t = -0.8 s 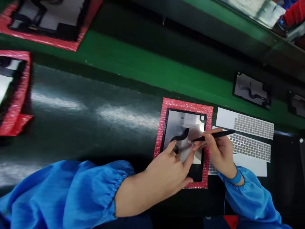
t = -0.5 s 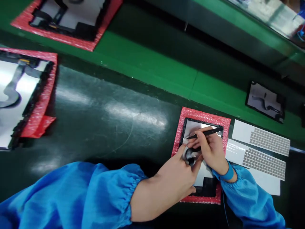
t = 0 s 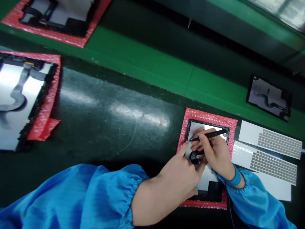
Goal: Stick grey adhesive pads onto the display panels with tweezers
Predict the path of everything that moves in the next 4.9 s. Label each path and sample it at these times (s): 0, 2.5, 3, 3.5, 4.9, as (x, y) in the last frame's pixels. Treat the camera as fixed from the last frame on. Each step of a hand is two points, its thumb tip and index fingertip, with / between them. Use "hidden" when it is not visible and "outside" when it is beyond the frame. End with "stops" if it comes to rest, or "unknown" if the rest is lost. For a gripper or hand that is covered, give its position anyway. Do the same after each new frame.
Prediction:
black tweezers: (208, 135) (255, 164) hidden hidden (251, 160)
left hand: (195, 192)/(200, 160) outside outside outside unknown
right hand: (198, 134)/(196, 135) (251, 163)/(245, 158) unknown

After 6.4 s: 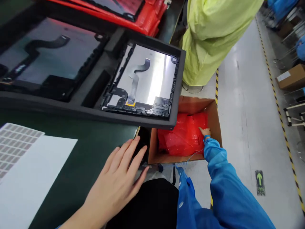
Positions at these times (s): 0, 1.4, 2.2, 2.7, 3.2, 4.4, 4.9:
bunch of red bubble-wrap bags: (183, 134) (227, 132) hidden hidden outside outside outside
left hand: (146, 169)/(151, 145) (156, 168)/(151, 141) unknown
right hand: (202, 128)/(205, 128) (236, 125)/(234, 122) unknown

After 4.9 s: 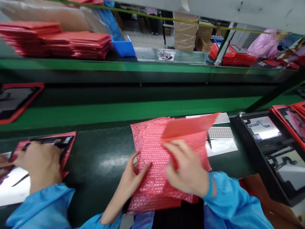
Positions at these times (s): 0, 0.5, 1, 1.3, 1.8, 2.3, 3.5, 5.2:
left hand: (148, 162)/(140, 152) (146, 159)/(145, 154) (144, 161)/(144, 156) (147, 157)/(145, 151) (146, 163)/(143, 154) (146, 166)/(144, 163) (143, 151)/(137, 145) (148, 164)/(142, 155)
right hand: (169, 162)/(162, 146) (186, 149)/(186, 146) (181, 151)/(181, 150) (176, 149)/(181, 141) (195, 144)/(192, 146) (190, 160)/(196, 166) (199, 142)/(200, 139) (184, 162)/(188, 151)

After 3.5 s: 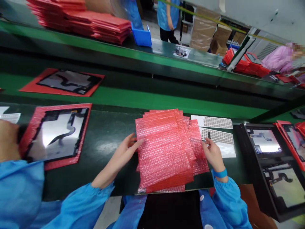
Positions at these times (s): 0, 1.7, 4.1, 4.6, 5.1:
bunch of red bubble-wrap bags: (167, 151) (167, 154) (161, 160) stops
bunch of red bubble-wrap bags: hidden hidden (218, 207) outside outside
left hand: (146, 141)/(140, 134) (151, 153)/(146, 144) unknown
right hand: (200, 143)/(201, 140) (184, 158)/(189, 149) unknown

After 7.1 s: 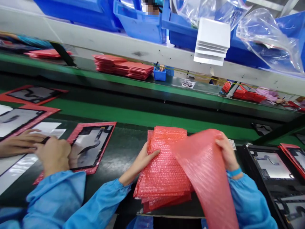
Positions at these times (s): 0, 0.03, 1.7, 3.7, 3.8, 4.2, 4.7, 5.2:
black tweezers: (210, 161) (210, 161) (210, 161) (210, 161) (210, 161) (210, 161) (213, 152) (210, 145)
display panel with ribbon cable: (272, 165) (272, 165) (272, 165) (177, 159) (170, 157) (169, 151) stops
bunch of red bubble-wrap bags: (166, 178) (166, 178) (162, 175) (172, 154) stops
bunch of red bubble-wrap bags: (179, 167) (176, 167) (157, 166) hidden (165, 169) (162, 167) (171, 152) (171, 152)
left hand: (160, 150)/(156, 141) (160, 149)/(156, 141) (154, 141)/(152, 134) unknown
right hand: (213, 140)/(213, 135) (206, 139)/(207, 135) (184, 153)/(188, 148) (194, 161)/(192, 155) (181, 161)/(181, 151) (191, 155)/(192, 150) (209, 152)/(213, 158) (207, 144)/(206, 146)

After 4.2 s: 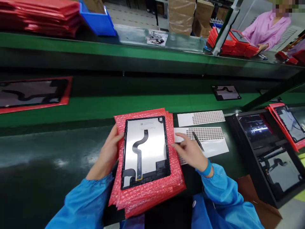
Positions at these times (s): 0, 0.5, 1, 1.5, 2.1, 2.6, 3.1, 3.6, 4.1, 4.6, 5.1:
black tweezers: (198, 141) (201, 133) (197, 124) (197, 125) (197, 121) (174, 124) (174, 125) (174, 125) (189, 122) (203, 150) (202, 153)
bunch of red bubble-wrap bags: (144, 160) (145, 148) stops
left hand: (128, 129)/(127, 119) (192, 159)/(190, 140) (190, 164)/(188, 144) (190, 163)/(187, 142) (194, 165)/(192, 148) (162, 152)/(165, 142) (163, 152)/(165, 140) (163, 151)/(164, 138) (163, 148)/(163, 136) (166, 151)/(165, 135) (187, 190)/(187, 162)
right hand: (175, 144)/(176, 135) (197, 133)/(201, 138) (194, 124)/(193, 125) (192, 126)/(192, 126) (194, 120)/(193, 123) (172, 125)/(171, 126) (171, 126)/(171, 127) (171, 126)/(171, 127) (186, 122)/(186, 124) (199, 151)/(198, 152) (197, 154)/(197, 154)

